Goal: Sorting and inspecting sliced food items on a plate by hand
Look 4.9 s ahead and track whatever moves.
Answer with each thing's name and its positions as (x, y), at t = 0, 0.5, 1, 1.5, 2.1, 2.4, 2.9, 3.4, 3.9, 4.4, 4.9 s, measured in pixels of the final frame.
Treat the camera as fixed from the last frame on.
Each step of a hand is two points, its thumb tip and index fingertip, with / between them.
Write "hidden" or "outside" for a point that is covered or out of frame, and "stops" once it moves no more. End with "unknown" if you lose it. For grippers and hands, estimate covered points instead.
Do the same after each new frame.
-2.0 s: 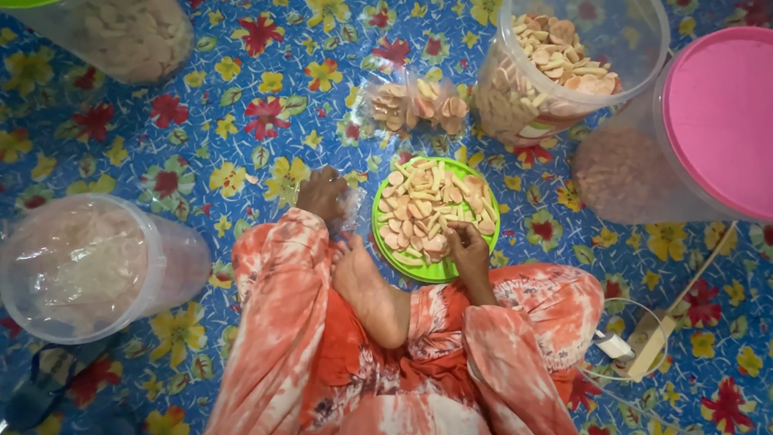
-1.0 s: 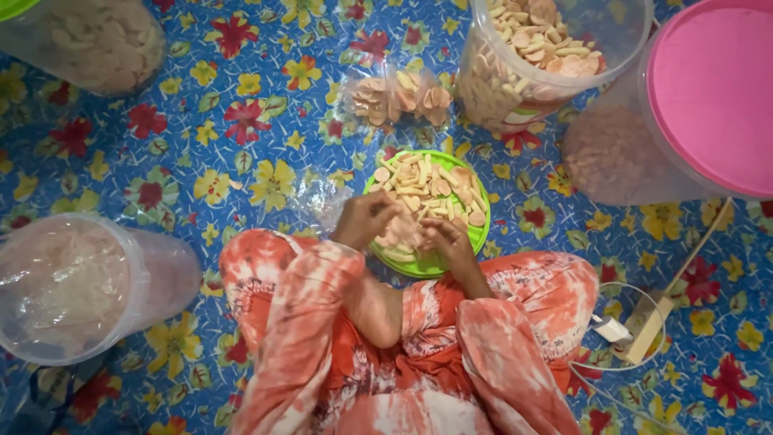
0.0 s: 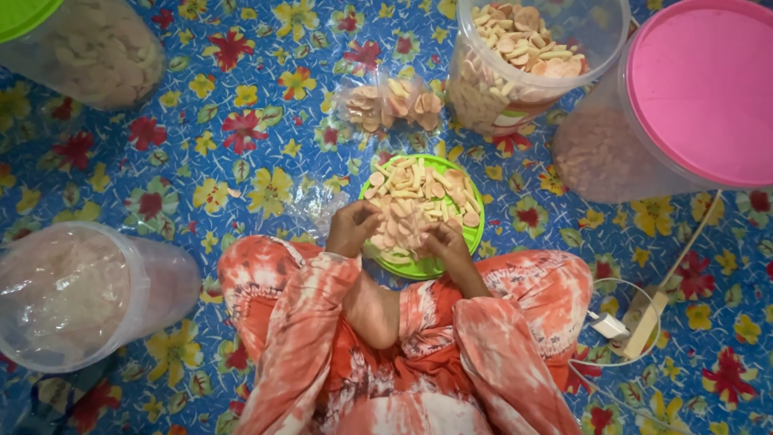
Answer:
small clear plastic bag: (402, 226) (403, 227) (413, 240) (412, 238) (407, 231) (410, 237) (414, 231) (412, 229) (415, 230) stops
left hand: (382, 217)/(380, 212) (389, 209)/(385, 206) (413, 235)/(412, 232) (414, 231)/(405, 233) (390, 217)/(391, 207) (415, 239)/(409, 213) (405, 225)/(404, 215) (404, 228)/(402, 217) (403, 230)/(403, 219) (410, 233)/(410, 217) (412, 234)/(410, 211)
right hand: (420, 234)/(420, 227) (420, 234)/(419, 231) (413, 240)/(415, 236) (419, 243)/(409, 239) (425, 240)/(417, 232) (423, 247)/(411, 234) (462, 224)/(459, 211) (458, 228)/(461, 217) (444, 228)/(453, 223) (430, 232)/(435, 224) (432, 229)/(433, 222)

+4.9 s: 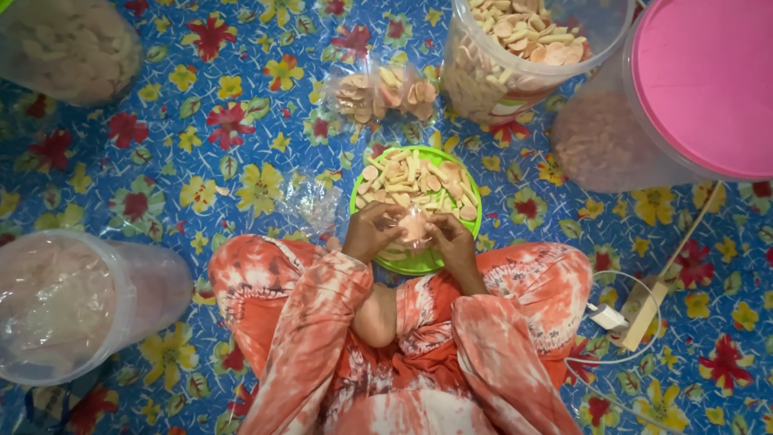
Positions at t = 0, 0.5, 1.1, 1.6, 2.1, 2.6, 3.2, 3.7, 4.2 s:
small clear plastic bag: (412, 231) (411, 228) (407, 239) (403, 240) (402, 237) (402, 236) (414, 110) (416, 93) (416, 93)
left hand: (406, 231)/(405, 208) (406, 219)/(399, 194) (404, 225)/(402, 215) (410, 222)/(407, 213) (401, 218)/(398, 213) (399, 222)/(397, 219) (416, 144)/(410, 141) (377, 140)/(372, 126) (294, 198)/(288, 187)
right hand: (428, 225)/(429, 218) (422, 232)/(429, 210) (418, 237)/(420, 225) (414, 235)/(416, 230) (417, 230)/(418, 223) (419, 230)/(423, 231) (450, 215)/(451, 208) (443, 217)/(444, 211) (440, 218)/(443, 211)

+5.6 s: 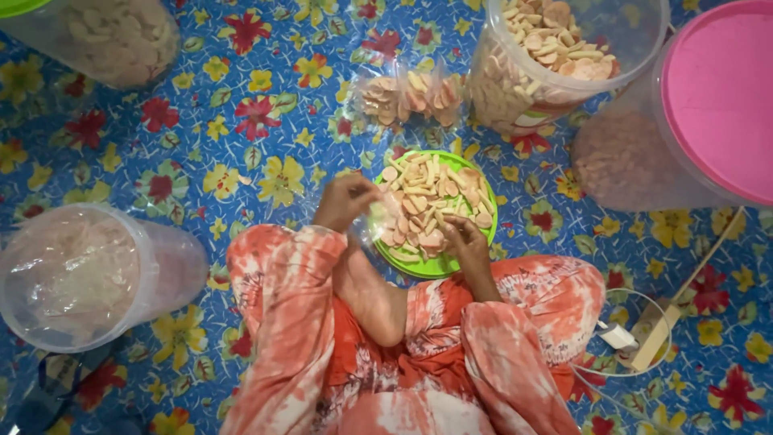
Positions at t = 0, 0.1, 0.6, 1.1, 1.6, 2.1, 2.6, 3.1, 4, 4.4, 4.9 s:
small clear plastic bag: (379, 215) (392, 233) (423, 236) (428, 236) (435, 231) (430, 241) (435, 231) (435, 235) (422, 220) (355, 194) (365, 199)
left hand: (383, 197)/(380, 194) (401, 216)/(401, 212) (421, 255)/(423, 218) (409, 256)/(424, 220) (343, 199)/(331, 171) (436, 233)/(434, 227) (431, 230)/(427, 229) (430, 238)/(426, 231) (416, 216)/(412, 204) (352, 187)/(342, 179) (359, 187)/(352, 180)
right hand: (447, 225)/(445, 215) (442, 228)/(440, 218) (438, 234)/(440, 230) (454, 225)/(454, 221) (453, 223)/(451, 217) (433, 237)/(434, 232) (445, 230)/(450, 227) (447, 237)/(439, 236) (448, 226)/(446, 216) (387, 217)/(388, 186) (385, 215)/(381, 186)

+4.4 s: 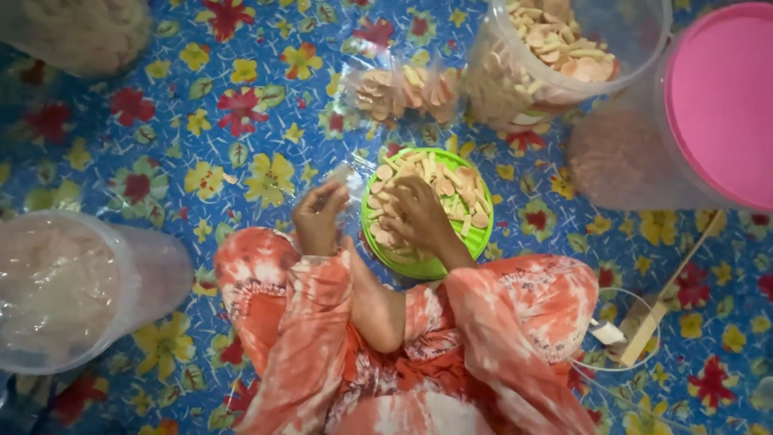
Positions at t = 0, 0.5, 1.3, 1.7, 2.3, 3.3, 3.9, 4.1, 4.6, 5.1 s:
small clear plastic bag: (349, 197) (360, 201) (386, 208) (391, 208) (403, 221) (404, 221) (403, 219) (402, 219) (408, 221) (412, 229)
large round pink chip: hidden hidden hidden (467, 182) (465, 215) (450, 200) stops
left hand: (347, 190)/(336, 181) (354, 190)/(346, 181) (378, 201)/(371, 191) (385, 206)/(379, 195) (398, 219)/(396, 210) (402, 223)/(399, 210) (401, 218)/(397, 205) (400, 218)/(397, 205) (401, 221)/(400, 207) (406, 226)/(406, 212)
right hand: (382, 220)/(383, 188) (378, 215)/(375, 186) (468, 185)/(466, 168) (477, 188)/(480, 180) (476, 223)/(487, 216) (439, 250)/(450, 246) (414, 232)/(422, 224) (422, 228)/(426, 224) (445, 229)/(445, 218) (445, 229)/(452, 219)

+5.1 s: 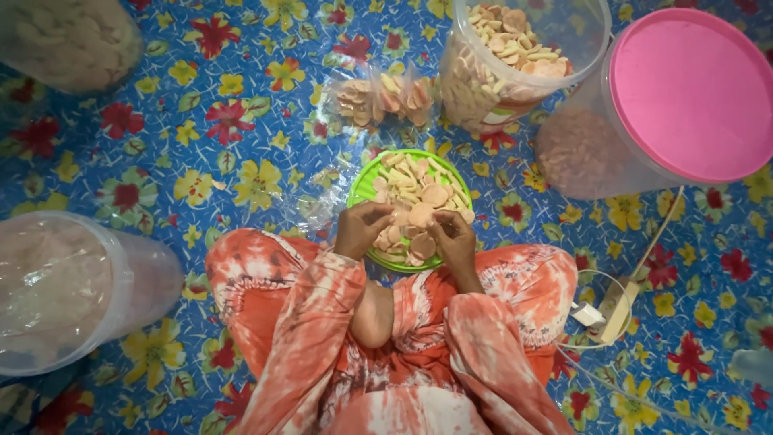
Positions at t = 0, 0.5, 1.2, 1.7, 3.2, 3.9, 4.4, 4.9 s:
right hand: (431, 221)/(438, 212) (419, 225)/(426, 211) (410, 229)/(412, 214) (420, 225)/(411, 219) (417, 232)/(420, 216) (427, 218)/(431, 211) (418, 223)/(418, 212) (416, 224)/(419, 212)

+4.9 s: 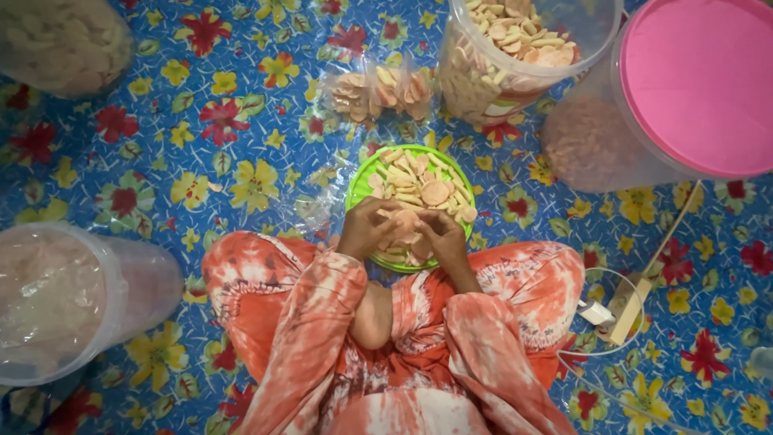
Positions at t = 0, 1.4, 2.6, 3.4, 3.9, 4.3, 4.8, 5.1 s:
small clear plastic bag: (402, 230) (406, 244) (407, 240) (395, 221) (397, 198) (413, 85) (406, 85) (406, 85)
left hand: (401, 222)/(400, 204) (407, 239)/(412, 225) (402, 227)/(402, 221) (380, 205)/(378, 204) (388, 193)/(386, 187) (407, 85)/(398, 71) (306, 152)/(304, 140) (295, 191)/(293, 186)
right hand: (417, 222)/(420, 210) (422, 227)/(433, 202) (414, 223)/(415, 218) (408, 237)/(414, 215) (423, 224)/(427, 210) stops

